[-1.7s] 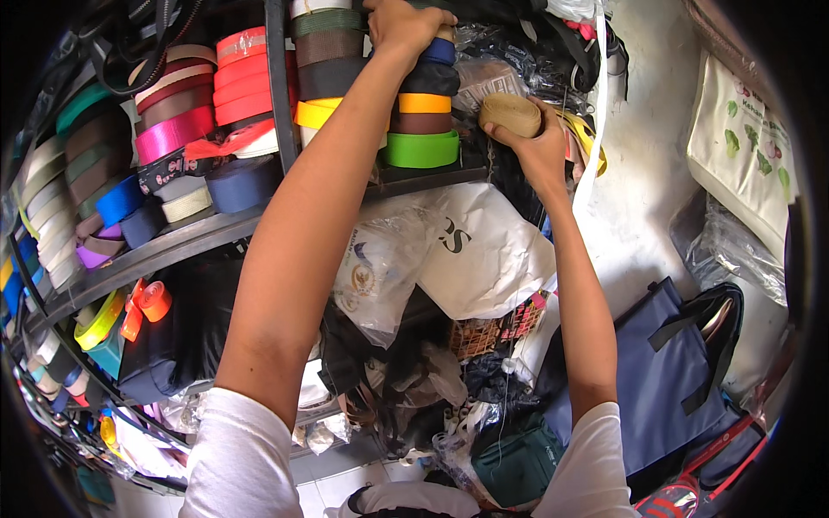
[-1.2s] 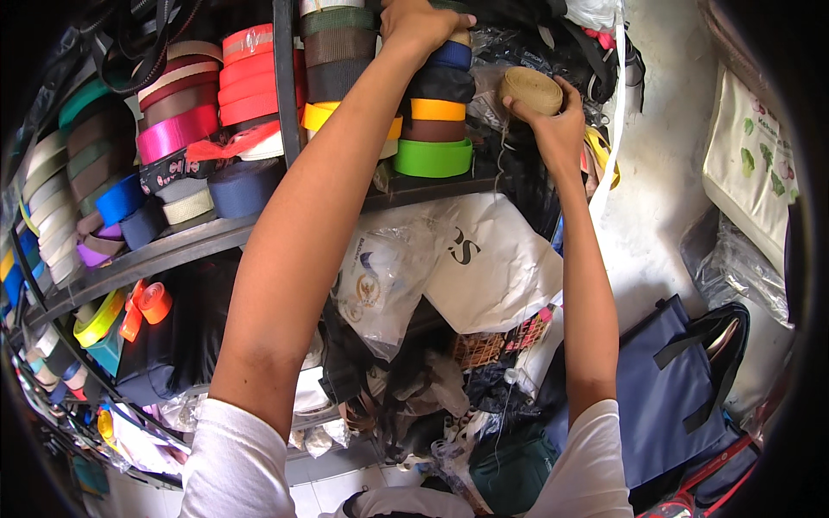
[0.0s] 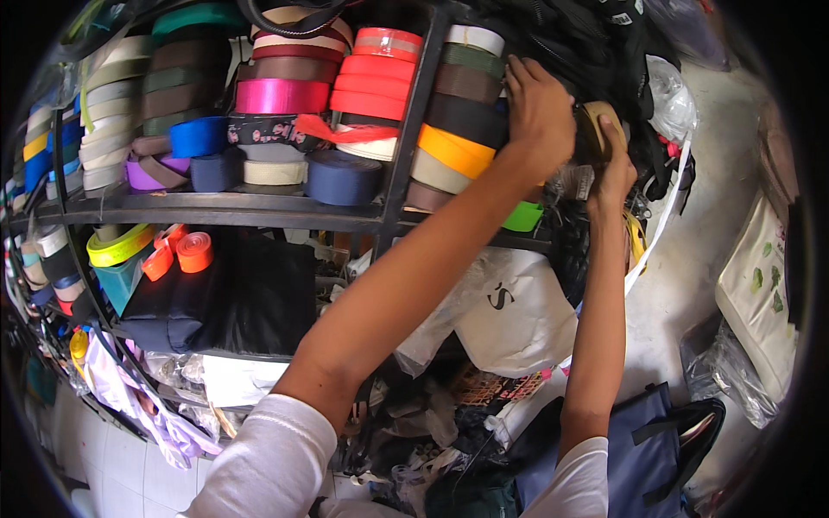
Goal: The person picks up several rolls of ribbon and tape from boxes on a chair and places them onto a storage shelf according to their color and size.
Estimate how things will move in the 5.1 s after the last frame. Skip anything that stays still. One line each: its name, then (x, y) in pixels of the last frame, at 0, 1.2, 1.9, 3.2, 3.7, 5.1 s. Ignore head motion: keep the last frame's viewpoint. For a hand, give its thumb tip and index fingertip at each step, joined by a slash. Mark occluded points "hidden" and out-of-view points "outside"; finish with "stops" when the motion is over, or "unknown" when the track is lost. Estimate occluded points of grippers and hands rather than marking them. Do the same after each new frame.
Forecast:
tan webbing roll: (598, 129) (391, 161) (339, 148) (210, 95) (205, 105) hidden
left hand: (568, 102)/(528, 64) (363, 237)/(318, 181) (340, 234)/(298, 172) (197, 181)/(159, 140) (207, 150)/(186, 120) unknown
right hand: (602, 121)/(601, 128) (369, 193)/(421, 129) (317, 162)/(378, 122) (227, 118)/(233, 68) (210, 113)/(223, 78) unknown

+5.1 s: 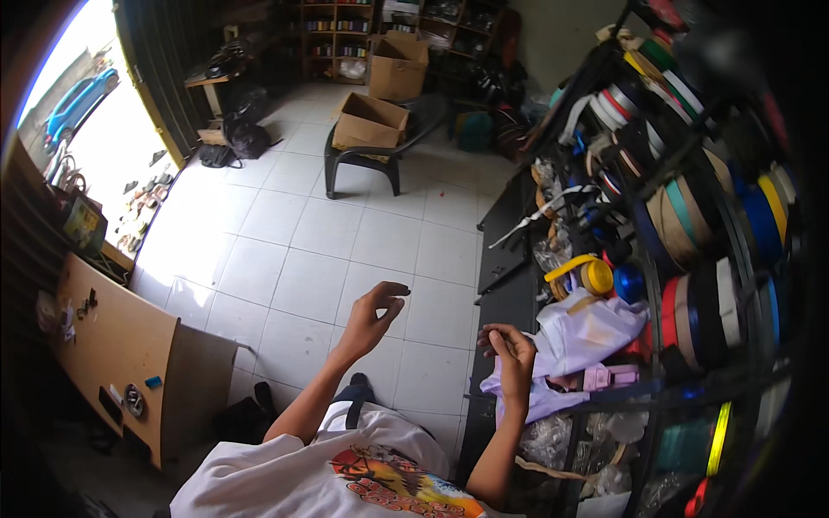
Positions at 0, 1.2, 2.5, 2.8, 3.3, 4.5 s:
left hand: (402, 301)/(405, 290) (229, 111)/(228, 114) (282, 44)/(284, 46) (317, 30)/(319, 31) (376, 41)/(379, 42) (400, 64)/(405, 65)
right hand: (492, 334)/(484, 331) (266, 103)/(266, 102) (310, 40)/(314, 41) (335, 37)/(339, 40) (364, 41)/(365, 43) (395, 60)/(400, 65)

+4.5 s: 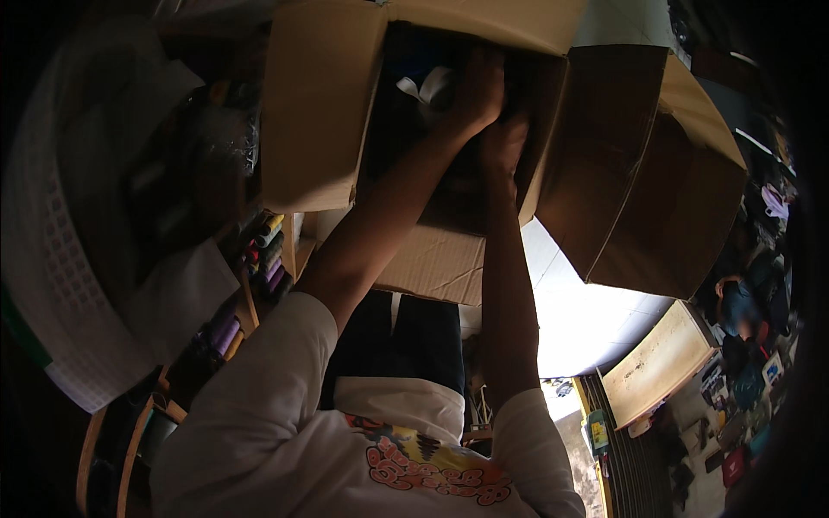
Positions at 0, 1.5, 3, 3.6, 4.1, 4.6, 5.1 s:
white ribbon roll: (435, 88) (422, 112) (616, 483) (661, 445) (666, 431) (719, 395) (756, 360)
black webbing roll: hidden (498, 139) (602, 490) (653, 452) (666, 441) (717, 407) (755, 360)
left hand: (509, 78)/(501, 54) (432, 117)/(417, 95) (613, 503)/(623, 471) (656, 458)/(660, 444) (669, 441)/(667, 431) (718, 405)/(717, 392) (758, 362)/(761, 358)
right hand: (495, 97)/(523, 85) (478, 134)/(508, 118) (605, 496)/(629, 482) (652, 463)/(656, 452) (668, 449)/(670, 440) (714, 416)/(716, 409) (755, 369)/(757, 360)

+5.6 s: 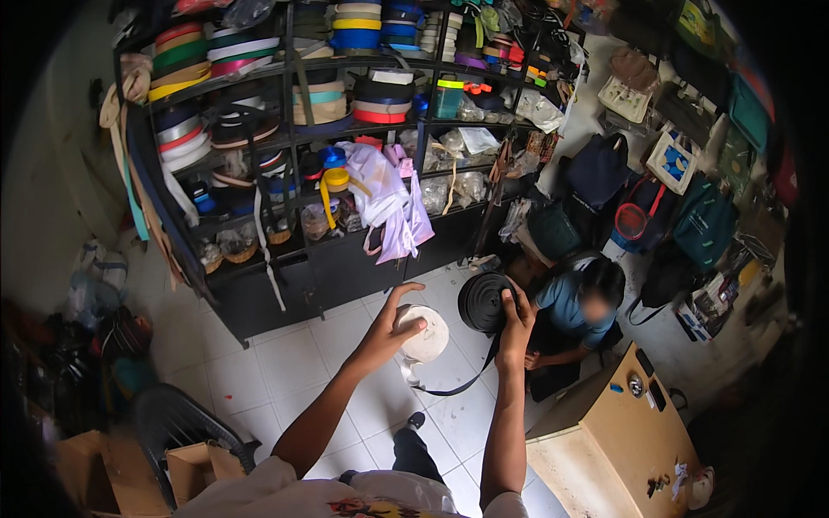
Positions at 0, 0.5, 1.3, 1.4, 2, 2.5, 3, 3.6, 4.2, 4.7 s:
white ribbon roll: (422, 333) (454, 196) (482, 97) (488, 77) (494, 41) (485, 42) (495, 45) stops
black webbing roll: (487, 302) (492, 196) (507, 108) (514, 97) (527, 54) (499, 34) stops
left hand: (426, 319)/(425, 296) (451, 182)/(447, 182) (484, 92)/(469, 87) (492, 74)/(480, 67) (494, 36)/(487, 31) (479, 29)/(473, 24) (491, 37)/(485, 35) (501, 46)/(485, 41) stops
right hand: (509, 287)/(507, 277) (507, 191)/(505, 189) (516, 105)/(514, 107) (526, 94)/(522, 95) (534, 51)/(530, 52) (507, 29)/(507, 31) (506, 32)/(506, 35) (497, 31)/(497, 32) (494, 40)/(497, 38) (500, 41)/(505, 41)

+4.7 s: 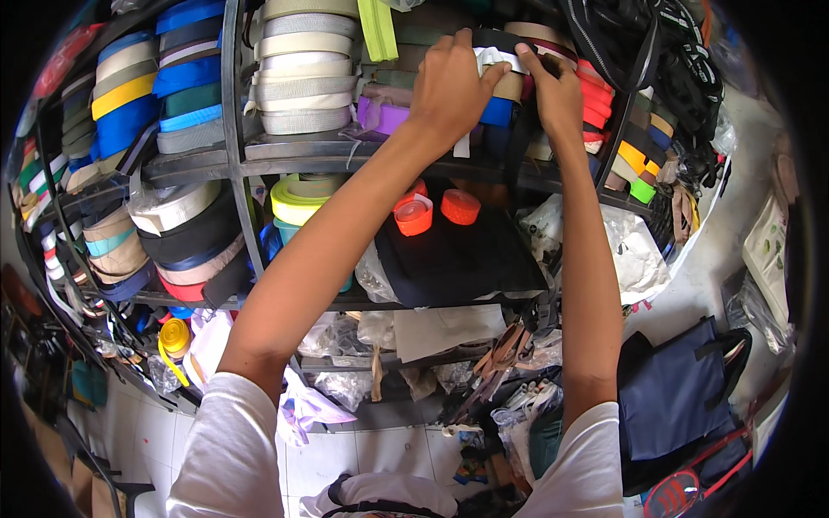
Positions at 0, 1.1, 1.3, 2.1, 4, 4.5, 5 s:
left hand: (507, 67)/(466, 35) outside unknown
right hand: (520, 48)/(548, 59) (175, 514)/(175, 511) outside unknown

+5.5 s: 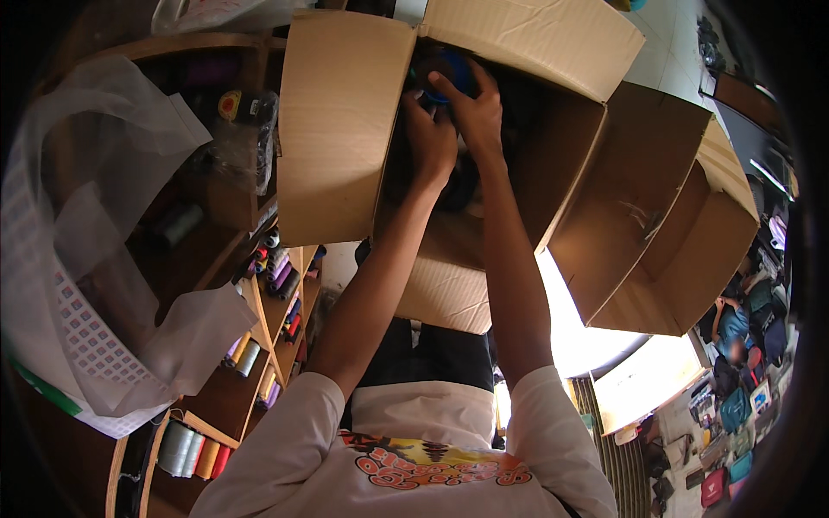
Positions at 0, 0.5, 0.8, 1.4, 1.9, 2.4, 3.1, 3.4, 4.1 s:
blue ribbon roll: (447, 75) (475, 122) (492, 157) (483, 162) (486, 156) (492, 154) (504, 148) (495, 143) hidden
green ribbon roll: hidden (442, 77) (442, 77) (448, 79) (461, 75) (473, 85) (459, 87) (461, 84) (495, 152)
cream ribbon roll: hidden hidden hidden hidden hidden (459, 67) (439, 73) (440, 70) (474, 99)
left hand: (444, 112)/(424, 88) (440, 126)/(443, 107) (469, 156)/(490, 121) (475, 113)/(451, 64) (472, 103)/(436, 43) (470, 106)/(443, 59) (471, 105)/(438, 70) (476, 101)/(440, 68) (496, 160)/(474, 111)
right hand: (431, 78)/(470, 64) (474, 125)/(489, 107) (486, 152)/(495, 129) (488, 146)/(488, 142) (493, 143)/(492, 132) (499, 143)/(497, 131) (519, 142)/(508, 125) (508, 140)/(502, 125) (514, 157)/(523, 128)

